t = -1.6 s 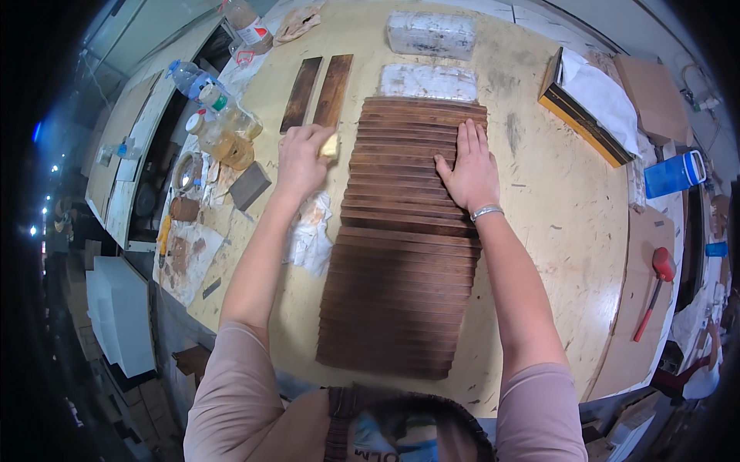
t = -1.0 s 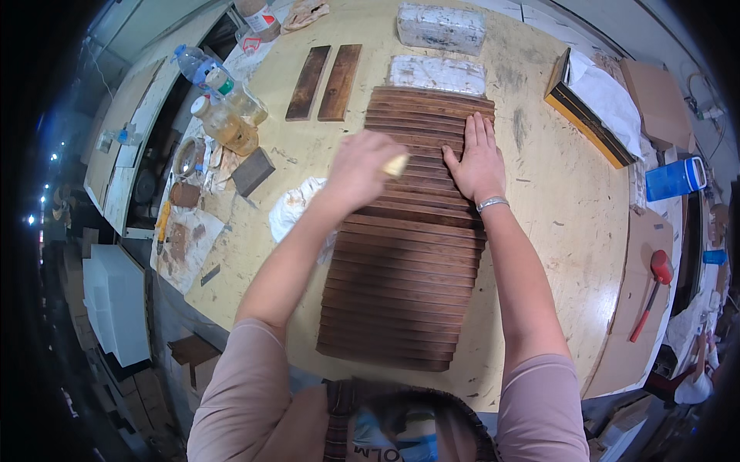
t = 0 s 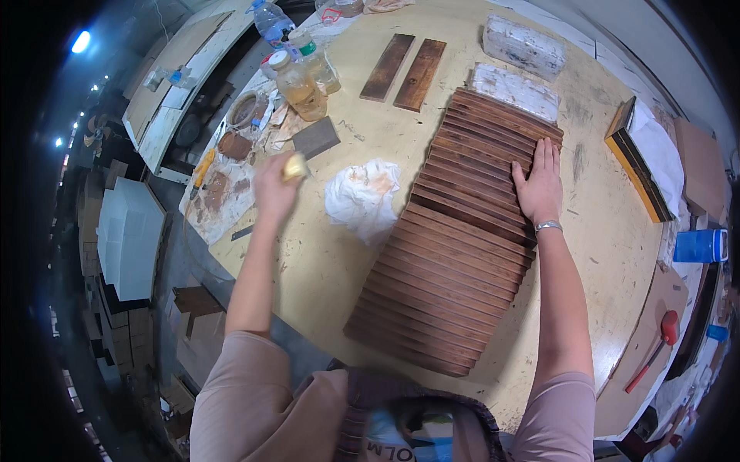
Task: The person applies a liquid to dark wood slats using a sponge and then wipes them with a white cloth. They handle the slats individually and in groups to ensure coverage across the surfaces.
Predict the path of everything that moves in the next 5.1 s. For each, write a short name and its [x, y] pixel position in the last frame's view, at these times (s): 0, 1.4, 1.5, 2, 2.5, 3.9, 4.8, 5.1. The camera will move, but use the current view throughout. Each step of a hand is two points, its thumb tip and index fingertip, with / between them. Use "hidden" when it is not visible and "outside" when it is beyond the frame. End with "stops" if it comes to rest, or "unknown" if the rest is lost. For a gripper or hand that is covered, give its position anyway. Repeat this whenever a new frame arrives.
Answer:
yellow sponge: [294, 169] [256, 192] stops
white cloth: [362, 199] [532, 151] [514, 144] [533, 130] [592, 161] [412, 185] [420, 163] [529, 210]
left hand: [298, 176]/[292, 155] [515, 155]/[523, 148] [492, 146]/[500, 138] [506, 121]/[522, 115] [578, 159]/[584, 156] [391, 159]/[406, 152] [409, 150]/[424, 130] [486, 192]/[513, 186]
right hand: [516, 162]/[543, 140] [506, 166]/[535, 140] [509, 166]/[539, 141] [510, 165]/[541, 141] [502, 170]/[523, 146] [493, 216]/[529, 186] [534, 185]/[554, 175] [504, 207]/[529, 178]

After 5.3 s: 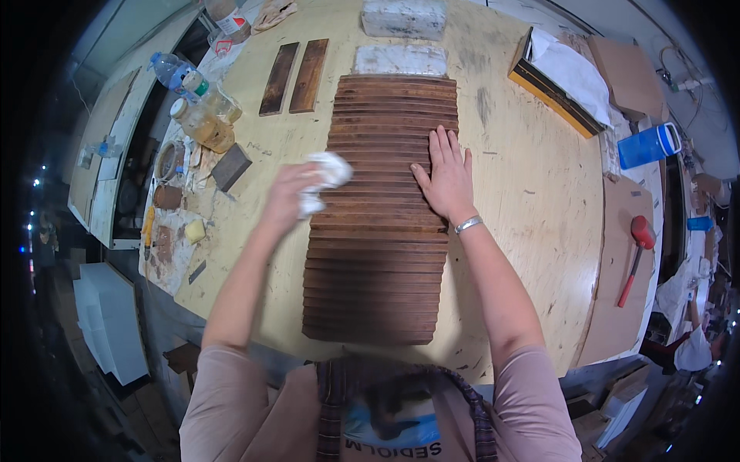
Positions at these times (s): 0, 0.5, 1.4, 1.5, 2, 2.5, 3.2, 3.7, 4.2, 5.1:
white cloth: [323, 180] [372, 234] [387, 281] [309, 271] [401, 295] [313, 297] [382, 301] [362, 310] [315, 306] [354, 298]
left hand: [311, 195]/[320, 182] [361, 248]/[378, 236] [357, 284]/[371, 281] [293, 272]/[304, 268] [373, 306]/[395, 290] [306, 300]/[310, 288] [372, 316]/[388, 302] [354, 328]/[372, 319] [312, 318]/[321, 312] [351, 309]/[361, 309]
right hand: [414, 166]/[436, 132] [400, 241]/[423, 196] [405, 290]/[440, 250] [407, 286]/[444, 251] [401, 332]/[437, 275] [397, 328]/[435, 276] [396, 322]/[437, 275] [399, 324]/[438, 275] [403, 323]/[440, 272] [415, 303]/[417, 278]

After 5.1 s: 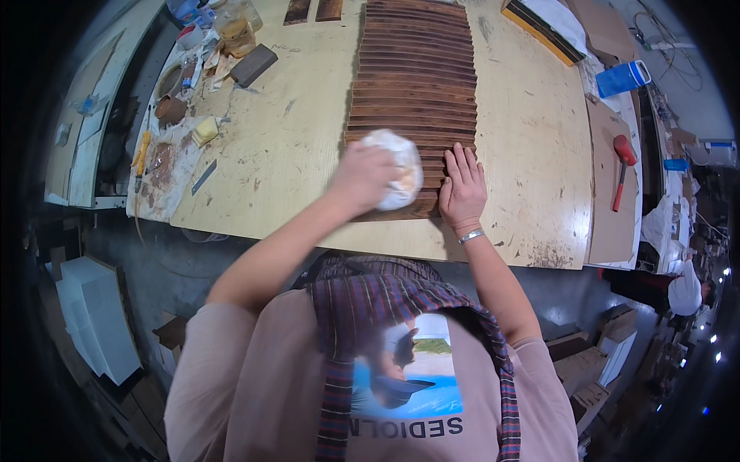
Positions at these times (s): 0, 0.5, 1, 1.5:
white cloth: [391, 169] [373, 172] [385, 184] [318, 178]
left hand: [388, 181]/[398, 180] [379, 183]/[389, 178] [386, 204]/[397, 201] [317, 198]/[329, 189]

